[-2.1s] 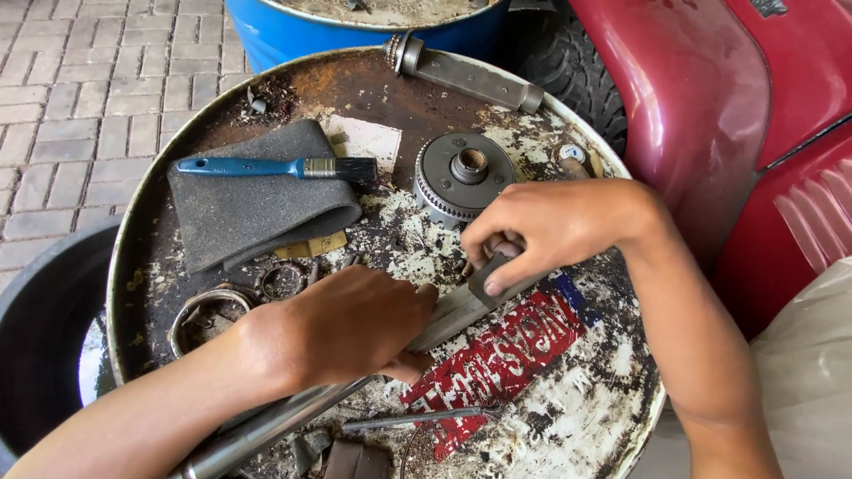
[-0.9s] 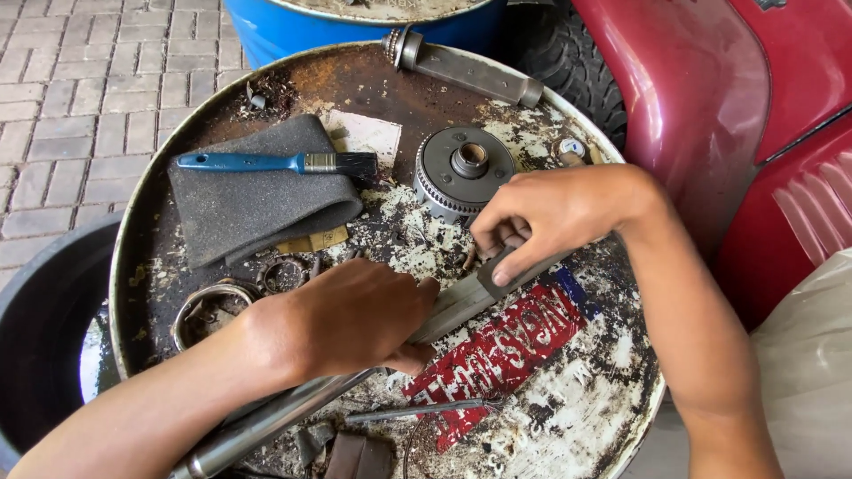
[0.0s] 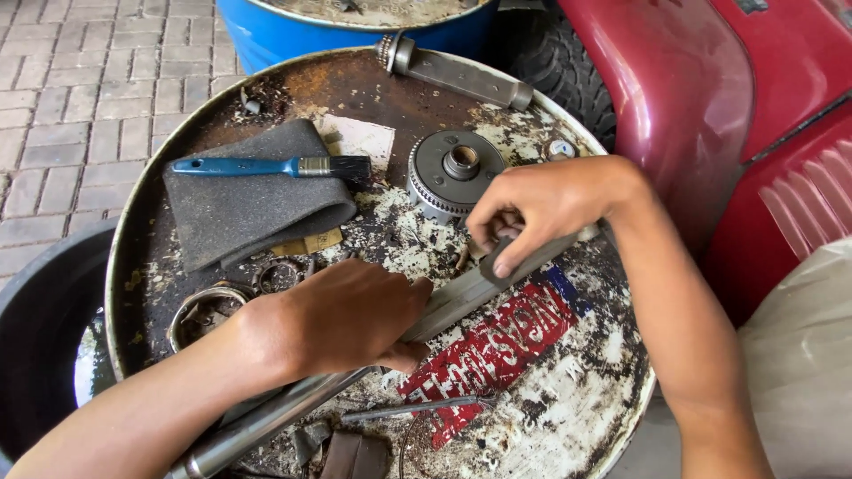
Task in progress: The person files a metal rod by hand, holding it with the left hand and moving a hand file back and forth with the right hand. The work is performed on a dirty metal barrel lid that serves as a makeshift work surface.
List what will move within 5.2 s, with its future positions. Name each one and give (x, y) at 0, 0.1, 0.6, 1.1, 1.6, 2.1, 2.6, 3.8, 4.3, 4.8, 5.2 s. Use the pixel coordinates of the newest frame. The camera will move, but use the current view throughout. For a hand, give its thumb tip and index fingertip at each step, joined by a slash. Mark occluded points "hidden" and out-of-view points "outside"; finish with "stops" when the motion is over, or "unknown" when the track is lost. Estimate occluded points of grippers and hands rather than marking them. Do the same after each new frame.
small dark gray sandpaper piece: (493, 263) (463, 287) (442, 304) (446, 300) (467, 276) (483, 266) (483, 266) (462, 289) (493, 266) (495, 265) (487, 269)
left hand: (428, 370)/(402, 322) (425, 364)/(402, 335) (422, 372)/(392, 336) (421, 371)/(392, 337) (427, 372)/(400, 327) (425, 374)/(403, 327) (426, 377)/(407, 327) (429, 370)/(401, 329) stops
right hand: (501, 277)/(503, 262) (469, 304)/(483, 290) (451, 321)/(441, 310) (459, 313)/(454, 302) (473, 292)/(479, 284) (493, 280)/(482, 267) (491, 281)/(485, 271) (472, 306)/(489, 300) (499, 282)/(509, 272) (497, 280)/(502, 269) (488, 288)/(490, 282)

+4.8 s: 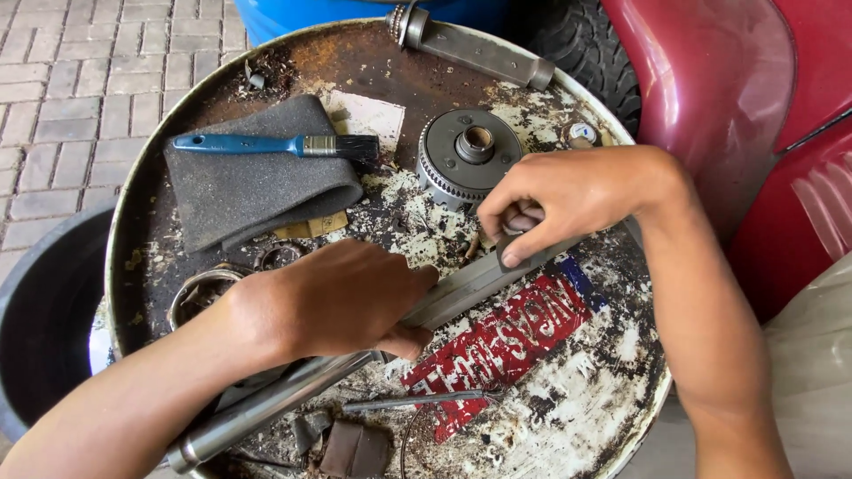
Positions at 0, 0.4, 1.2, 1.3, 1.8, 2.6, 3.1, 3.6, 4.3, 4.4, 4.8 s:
small dark gray sandpaper piece: (506, 251) (498, 255) (492, 259) (487, 264) (450, 282) (494, 260) (472, 267) (475, 267) (471, 269) (480, 263) (460, 280)
right hand: (507, 268)/(513, 256) (498, 276)/(500, 270) (498, 277)/(500, 269) (495, 282)/(504, 277) (458, 302)/(448, 298) (499, 279)/(502, 270) (477, 286)/(483, 279) (481, 282)/(487, 273) (478, 297)/(486, 274) (486, 289)/(501, 273) (466, 309)/(488, 275)

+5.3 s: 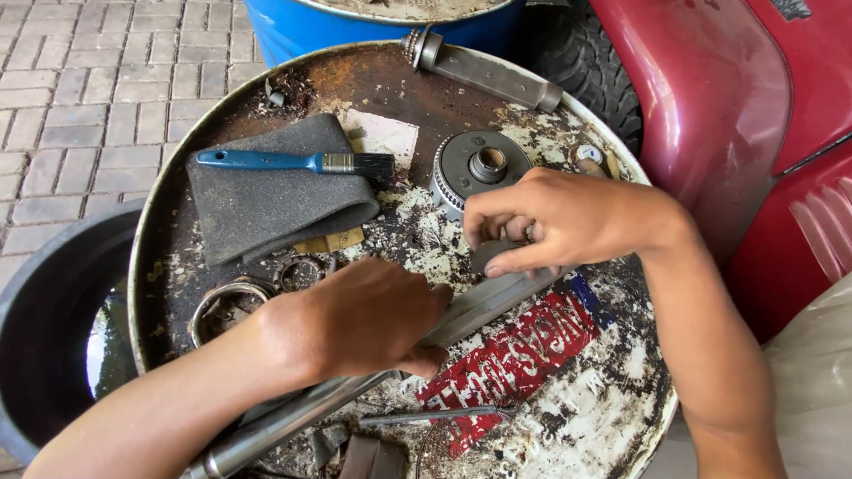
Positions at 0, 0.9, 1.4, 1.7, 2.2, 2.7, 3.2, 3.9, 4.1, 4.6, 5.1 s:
small dark gray sandpaper piece: (490, 254) (514, 274) (516, 275) (487, 293) (518, 276) (508, 280) (477, 301) (507, 282) (470, 309) (507, 279) (506, 280)
right hand: (494, 276)/(480, 258) (517, 288)/(516, 289) (520, 291)/(512, 284) (496, 313)/(510, 304) (524, 294)/(516, 278) (512, 302)/(512, 291) (490, 314)/(494, 298) (518, 299)/(513, 277) (483, 321)/(491, 298) (514, 291)/(518, 271) (515, 297)/(507, 281)

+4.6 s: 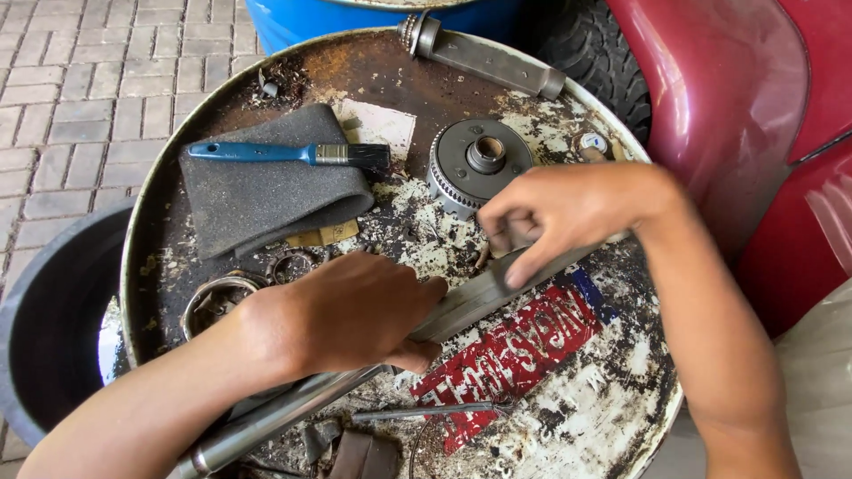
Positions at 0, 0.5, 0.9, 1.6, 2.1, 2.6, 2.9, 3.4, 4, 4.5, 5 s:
small dark gray sandpaper piece: (505, 270) (503, 272) (505, 276) (487, 285) (505, 268) (519, 267) (476, 291) (481, 297) (494, 278) (519, 264) (517, 261)
right hand: (512, 283)/(516, 262) (512, 289)/(505, 273) (511, 295)/(511, 270) (492, 308)/(490, 283) (513, 287)/(499, 267) (523, 285)/(504, 265) (487, 307)/(462, 283) (492, 322)/(493, 283) (500, 300)/(498, 283) (524, 289)/(524, 267) (521, 284)/(537, 266)

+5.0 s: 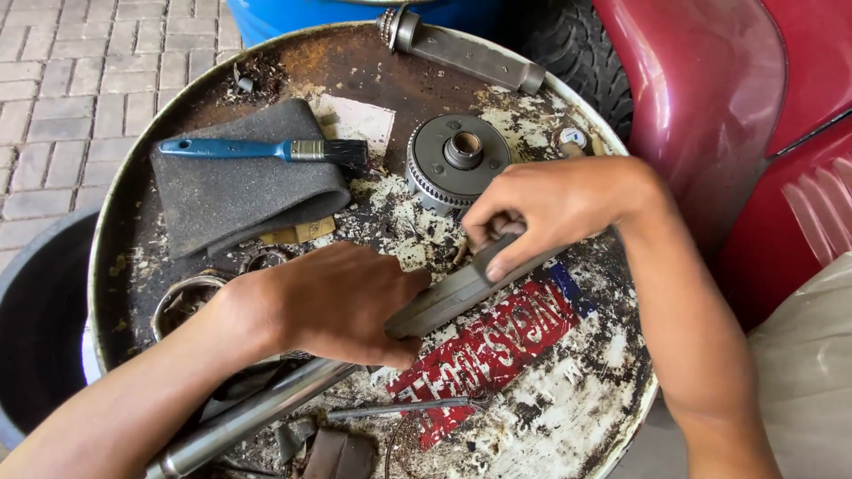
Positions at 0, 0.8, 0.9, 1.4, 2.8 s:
small dark gray sandpaper piece: (490, 258) (505, 247) (522, 258) (484, 266) (477, 270)
left hand: (419, 367)/(392, 320) (421, 363)/(397, 315) (420, 366)/(390, 323) (430, 361)/(378, 340) (447, 320)/(411, 312)
right hand: (494, 281)/(509, 263) (495, 264)/(489, 217) (511, 273)/(527, 246) (495, 299)/(485, 288) (502, 280)/(484, 286)

